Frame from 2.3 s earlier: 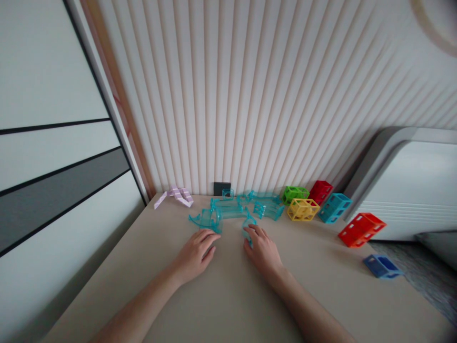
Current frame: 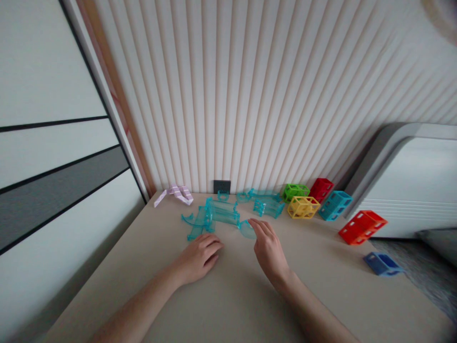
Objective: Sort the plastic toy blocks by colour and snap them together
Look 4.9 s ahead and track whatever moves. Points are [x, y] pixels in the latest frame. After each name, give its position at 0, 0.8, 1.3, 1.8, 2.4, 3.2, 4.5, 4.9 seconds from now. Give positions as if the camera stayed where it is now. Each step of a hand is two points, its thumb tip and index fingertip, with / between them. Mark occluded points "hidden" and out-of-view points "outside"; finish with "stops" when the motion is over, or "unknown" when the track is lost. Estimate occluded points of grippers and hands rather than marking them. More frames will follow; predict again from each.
curved clear teal track piece: [248, 229] [248, 233] [245, 234] [231, 251] [227, 253] [226, 257] stops
left hand: [216, 254]/[225, 249] [232, 251]/[238, 230] [229, 246]/[231, 227] [233, 267]/[230, 251] [227, 263]/[227, 248] [214, 233]/[218, 224] [208, 229]/[212, 227] [212, 225]/[209, 223]
right hand: [263, 238]/[245, 221] [262, 238]/[244, 229] [262, 232]/[249, 229] [247, 246]/[232, 245] [227, 265]/[223, 241] [226, 266]/[225, 250] stops

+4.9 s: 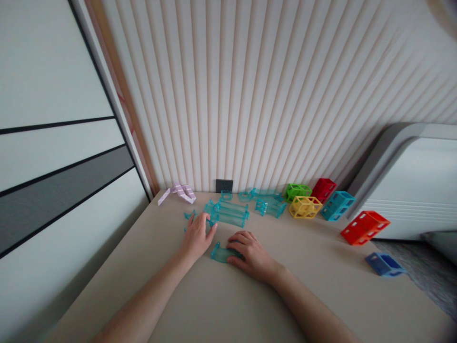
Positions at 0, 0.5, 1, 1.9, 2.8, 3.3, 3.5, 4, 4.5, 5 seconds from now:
curved clear teal track piece: [211, 215] [212, 214] [212, 214] [234, 241] [245, 264] [246, 277] [243, 276] [231, 248] stops
left hand: [214, 223]/[212, 221] [214, 223]/[212, 219] [211, 221]/[210, 215] [235, 260]/[238, 237] [230, 269]/[235, 237] [232, 283]/[244, 258] [232, 281]/[239, 257] [224, 261]/[220, 244] [221, 262]/[222, 244] [220, 259]/[224, 239]
right hand: [228, 260]/[225, 249] [230, 254]/[226, 242] [240, 229]/[240, 217] [236, 247]/[228, 235] [242, 251]/[235, 249] [245, 275]/[244, 274] [241, 269]/[241, 273] [241, 243]/[236, 226] [240, 246]/[237, 232] [243, 251]/[238, 232]

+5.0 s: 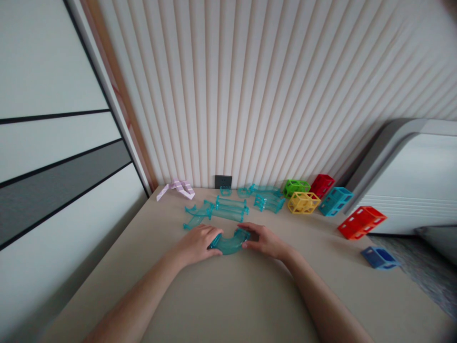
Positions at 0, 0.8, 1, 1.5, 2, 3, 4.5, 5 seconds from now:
curved clear teal track piece: [228, 248] [227, 248] [227, 248] [229, 248] [229, 248] [235, 241] [240, 253] [242, 253]
curved clear teal track piece: [229, 244] [228, 244] [228, 245] [229, 245] [229, 245] [235, 239] [236, 252] [236, 253]
left hand: [219, 253]/[223, 234] [212, 253]/[219, 233] [211, 253]/[220, 233] [211, 252]/[220, 231] [211, 253]/[218, 234] [231, 260]/[225, 246] [225, 247]/[228, 231] [227, 248]/[229, 231]
right hand: [242, 246]/[237, 227] [239, 246]/[234, 226] [239, 247]/[234, 226] [243, 242]/[238, 235] [242, 242]/[237, 241] [242, 235]/[236, 221] [237, 238]/[229, 232] [236, 234]/[228, 226]

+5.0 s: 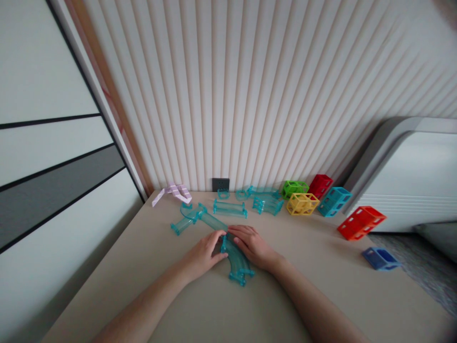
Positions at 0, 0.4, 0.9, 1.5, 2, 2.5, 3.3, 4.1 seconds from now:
curved clear teal track piece: [241, 259] [242, 258] [243, 260] [245, 261] [239, 263] [236, 254] [232, 242] [234, 241]
curved clear teal track piece: [234, 259] [235, 259] [235, 260] [237, 266] [236, 263] [236, 253] [232, 240] [234, 239]
left hand: [225, 254]/[227, 236] [225, 254]/[227, 236] [226, 256]/[229, 238] [228, 259]/[230, 240] [226, 260]/[231, 236] [222, 251]/[223, 238] [221, 246]/[223, 234] [221, 247]/[221, 227]
right hand: [235, 240]/[226, 231] [234, 239]/[226, 231] [232, 236]/[225, 231] [236, 231]/[229, 224] [237, 290]/[237, 254] [241, 275]/[236, 244] [236, 254]/[236, 235] [242, 249]/[241, 234]

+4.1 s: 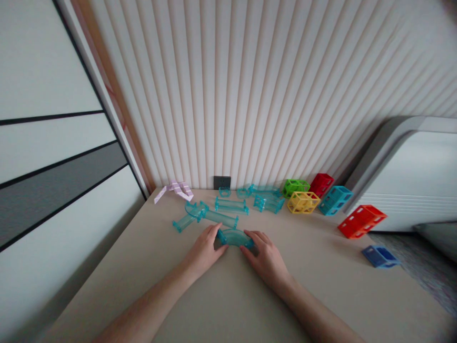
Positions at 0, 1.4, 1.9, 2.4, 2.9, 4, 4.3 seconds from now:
left hand: [222, 244]/[223, 224] [210, 226]/[214, 211] [196, 224]/[203, 220] [201, 221]/[203, 220] [204, 222]/[209, 210] [206, 224]/[208, 215] [207, 218]/[208, 220]

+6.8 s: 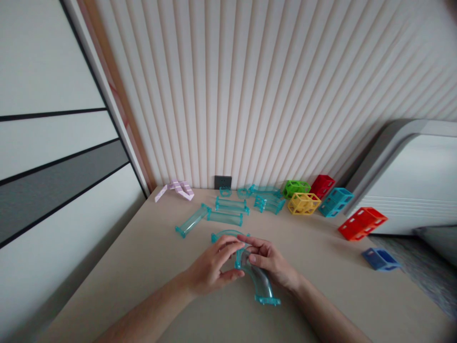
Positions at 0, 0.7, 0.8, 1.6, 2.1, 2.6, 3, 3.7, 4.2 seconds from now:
curved clear teal track piece: [257, 274] [231, 232] stops
left hand: [241, 275]/[245, 245] [223, 235]/[219, 228] [224, 236]/[219, 229] [224, 243]/[222, 224] [222, 247]/[219, 221] [221, 245]/[219, 222] stops
right hand: [250, 259]/[237, 240] [246, 244]/[248, 226] [245, 243]/[246, 226] stops

